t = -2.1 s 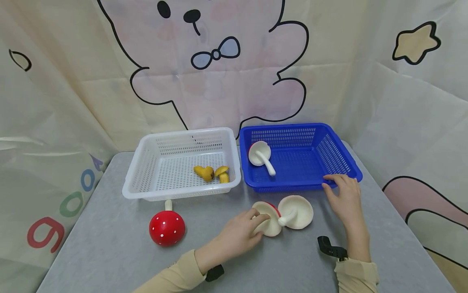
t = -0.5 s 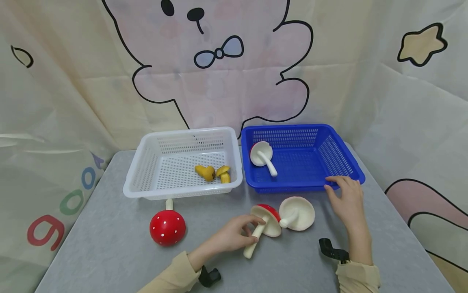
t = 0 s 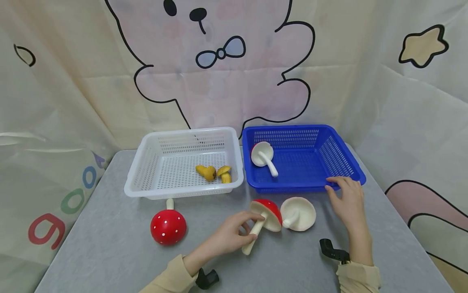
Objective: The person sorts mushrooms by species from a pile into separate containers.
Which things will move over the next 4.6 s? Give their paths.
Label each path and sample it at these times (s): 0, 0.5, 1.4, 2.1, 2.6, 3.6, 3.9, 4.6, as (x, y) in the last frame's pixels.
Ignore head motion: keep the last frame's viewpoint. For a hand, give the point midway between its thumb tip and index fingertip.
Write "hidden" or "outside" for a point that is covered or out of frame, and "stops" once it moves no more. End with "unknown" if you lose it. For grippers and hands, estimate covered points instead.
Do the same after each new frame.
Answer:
red-capped toy mushroom: (265, 217) (270, 210) (284, 184) (289, 164) (285, 155) (292, 169) (286, 174) (283, 173)
left hand: (265, 231) (270, 223) (284, 197) (288, 173) (287, 161) (290, 169) (286, 169) (297, 173)

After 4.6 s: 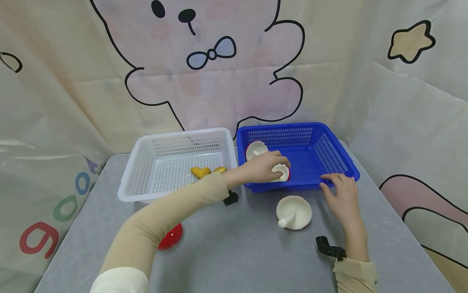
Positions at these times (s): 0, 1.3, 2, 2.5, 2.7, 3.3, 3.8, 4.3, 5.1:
red-capped toy mushroom: (293, 213) (293, 213) (295, 213) (291, 214) (287, 213) (284, 213) (283, 214) (283, 210) (290, 197)
left hand: (291, 172) (300, 197) (302, 214) (289, 221) (284, 222) (278, 223) (277, 224) (274, 220) (278, 206)

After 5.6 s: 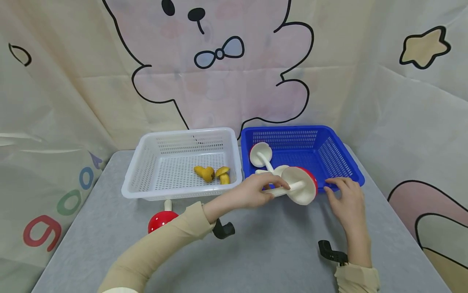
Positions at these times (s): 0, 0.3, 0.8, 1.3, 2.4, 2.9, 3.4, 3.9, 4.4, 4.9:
red-capped toy mushroom: (298, 186) (297, 176) (299, 164) (297, 157) (287, 151) (290, 157) stops
left hand: (284, 193) (285, 182) (287, 167) (287, 160) (282, 159) (279, 162) (276, 166) (266, 170) (254, 180) (237, 195)

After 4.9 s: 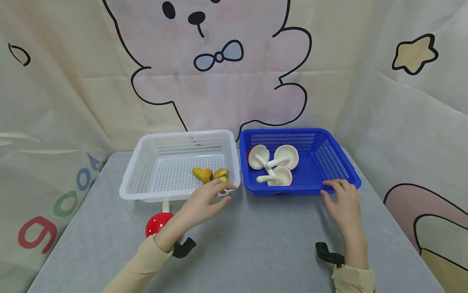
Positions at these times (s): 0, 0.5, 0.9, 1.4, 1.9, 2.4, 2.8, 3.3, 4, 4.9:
red toy mushroom with white dots: (160, 225) (160, 225) (160, 225) (160, 225) (160, 225) (160, 232) (161, 232) (163, 232) (182, 233) (214, 228)
left hand: (237, 195) (214, 200) (198, 204) (181, 211) (169, 217) (170, 224) (172, 228) (175, 228) (195, 231) (227, 231)

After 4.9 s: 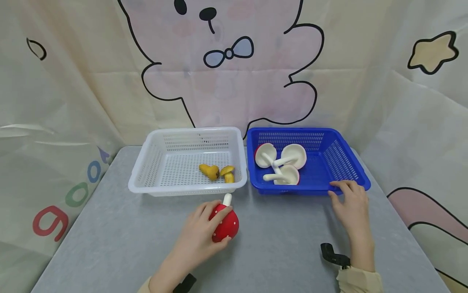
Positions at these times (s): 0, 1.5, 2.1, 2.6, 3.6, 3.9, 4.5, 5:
red toy mushroom with white dots: (223, 222) (268, 198) (288, 180) (303, 171) (316, 160) (320, 161) (318, 173) (327, 176)
left hand: (233, 228) (280, 207) (301, 189) (314, 179) (327, 167) (333, 167) (332, 174) (320, 173)

